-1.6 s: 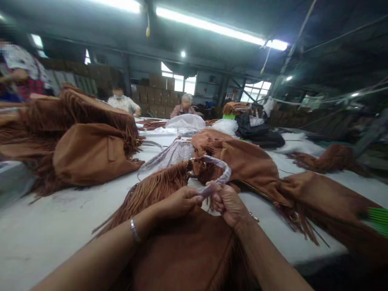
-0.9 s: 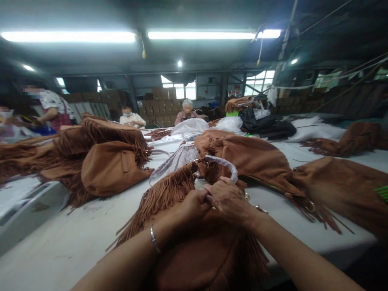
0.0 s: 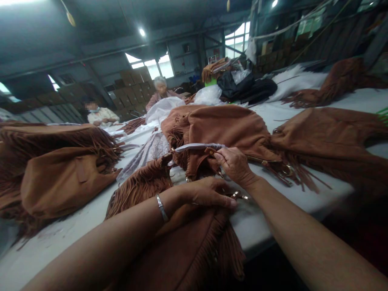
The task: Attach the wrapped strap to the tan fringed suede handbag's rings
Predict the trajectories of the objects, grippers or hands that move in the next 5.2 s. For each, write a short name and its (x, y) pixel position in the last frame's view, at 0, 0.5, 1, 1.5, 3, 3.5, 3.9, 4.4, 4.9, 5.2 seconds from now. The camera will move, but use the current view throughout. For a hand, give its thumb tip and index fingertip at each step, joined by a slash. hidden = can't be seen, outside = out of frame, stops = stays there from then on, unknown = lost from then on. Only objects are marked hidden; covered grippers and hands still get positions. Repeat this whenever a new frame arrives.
tan fringed suede handbag: (173, 230) (164, 231) (163, 236) hidden (129, 250) (127, 248) (129, 250) (132, 251) (131, 251) (131, 248)
plastic-wrapped strap: (212, 147) (209, 147) (188, 153) (175, 158) (163, 169) (170, 167) (167, 169) (170, 170) (170, 169) (171, 165)
left hand: (239, 206)/(232, 200) (190, 181)/(197, 177) (179, 180)/(188, 180) unknown
right hand: (215, 154)/(217, 157) (218, 154)/(218, 158) (187, 176)/(190, 176) (174, 175)/(183, 176) (152, 184)/(158, 180) (162, 173)/(169, 180) (156, 178)/(168, 181) (157, 184)/(168, 187) (157, 189)/(163, 194) (163, 176)/(171, 178)

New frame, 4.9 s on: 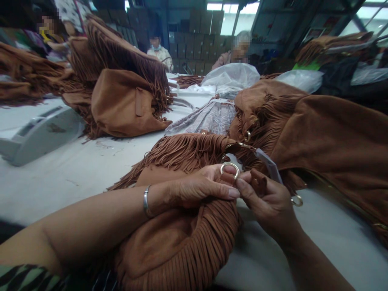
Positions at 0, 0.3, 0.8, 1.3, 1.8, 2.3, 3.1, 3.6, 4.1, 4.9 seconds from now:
tan fringed suede handbag: (174, 216) (174, 213) (170, 214) (174, 217) (167, 215) (171, 214) (174, 220) (182, 212) (178, 223) (173, 221)
plastic-wrapped strap: (273, 170) (272, 163) (271, 169) (269, 171) (266, 164) (261, 163) (270, 169) (284, 172) (285, 167) (284, 177)
left hand: (241, 197)/(240, 179) (239, 195)/(240, 176) (239, 179)/(237, 176) (245, 183)/(234, 186) (236, 179)/(225, 177) (240, 183)/(232, 182) (240, 208)/(236, 202) (241, 172)/(256, 206) (247, 188)/(255, 211) (230, 164)/(241, 193)
right hand: (237, 180)/(238, 190) (254, 171)/(256, 177) (232, 179)/(236, 184) (228, 191)/(229, 175) (243, 176)/(237, 178) (241, 167)/(236, 167) (238, 178)/(238, 180) (256, 185)/(253, 189) (255, 185)/(253, 189) (245, 196)/(241, 194)

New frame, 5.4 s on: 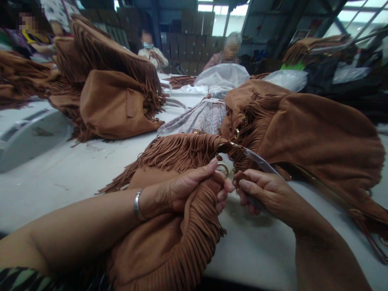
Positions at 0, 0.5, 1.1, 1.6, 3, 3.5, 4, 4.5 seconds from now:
tan fringed suede handbag: (165, 217) (168, 216) (171, 215) (172, 216) (173, 215) (177, 214) stops
plastic-wrapped strap: (268, 167) (273, 169) (284, 177) (286, 177) (285, 179) (286, 182) (285, 182) (281, 179)
left hand: (219, 159)/(229, 189) (223, 164)/(226, 193) (228, 176)/(228, 191) (231, 177)/(227, 194) (227, 171)/(227, 192) (231, 178)/(227, 193) (234, 182)/(227, 194) (234, 181)/(225, 195)
right hand: (237, 182)/(234, 187) (238, 185)/(236, 194) (234, 188)/(232, 195) (235, 189)/(234, 194) (233, 192)/(231, 195) (234, 194)/(231, 196) (234, 194)/(232, 196) (233, 190)/(232, 197)

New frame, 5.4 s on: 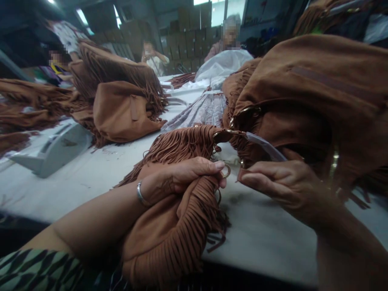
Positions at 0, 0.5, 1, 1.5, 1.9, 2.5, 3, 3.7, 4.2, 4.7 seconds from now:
tan fringed suede handbag: (173, 204) (170, 197) (172, 200) (173, 199) (174, 201) (169, 202) (148, 206) (151, 203) stops
plastic-wrapped strap: (277, 154) (280, 161) (291, 162) (284, 163) (279, 161) (266, 155) (242, 146) (236, 155) (223, 161) (220, 165)
left hand: (224, 166)/(222, 185) (218, 163)/(218, 175) (224, 167)/(221, 180) (228, 166)/(223, 181) (229, 168)/(225, 183) (233, 169)/(224, 183) (216, 178)/(213, 186) (208, 165)/(210, 177) (199, 162)/(201, 171) (198, 167)/(199, 173)
right hand: (237, 176)/(246, 189) (232, 180)/(232, 185) (239, 182)/(238, 185) (235, 181)/(235, 183) (235, 177)/(237, 184) (235, 180)/(241, 194) (224, 189)/(241, 200) (224, 166)/(234, 180) (213, 163)/(220, 174) (207, 163)/(214, 175)

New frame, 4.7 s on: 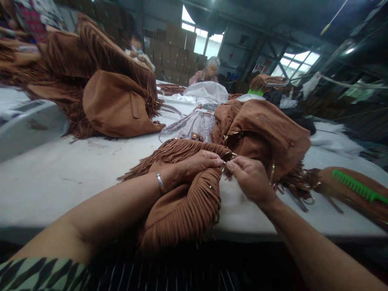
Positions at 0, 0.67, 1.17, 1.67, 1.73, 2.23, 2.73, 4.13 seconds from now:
tan fringed suede handbag: (180, 190) (184, 208) (180, 198) (175, 173) (172, 172) (171, 173) (174, 170) (170, 189)
plastic-wrapped strap: (233, 164) (265, 187) (267, 198) (241, 187) (239, 185) (234, 184) (236, 184) (261, 192)
left hand: (226, 164)/(218, 168) (240, 177)/(223, 171) (223, 185)/(220, 184) (218, 177)/(209, 174) (215, 175)/(205, 174) (210, 170)/(202, 173) (213, 173)/(208, 175) (217, 258)/(239, 230)
right hand: (226, 162)/(227, 170) (234, 156)/(246, 166) (227, 173)/(239, 177) (214, 163)/(222, 168) (212, 161)/(219, 166) (210, 160)/(215, 165) (211, 163)/(216, 168) (280, 244)/(264, 246)

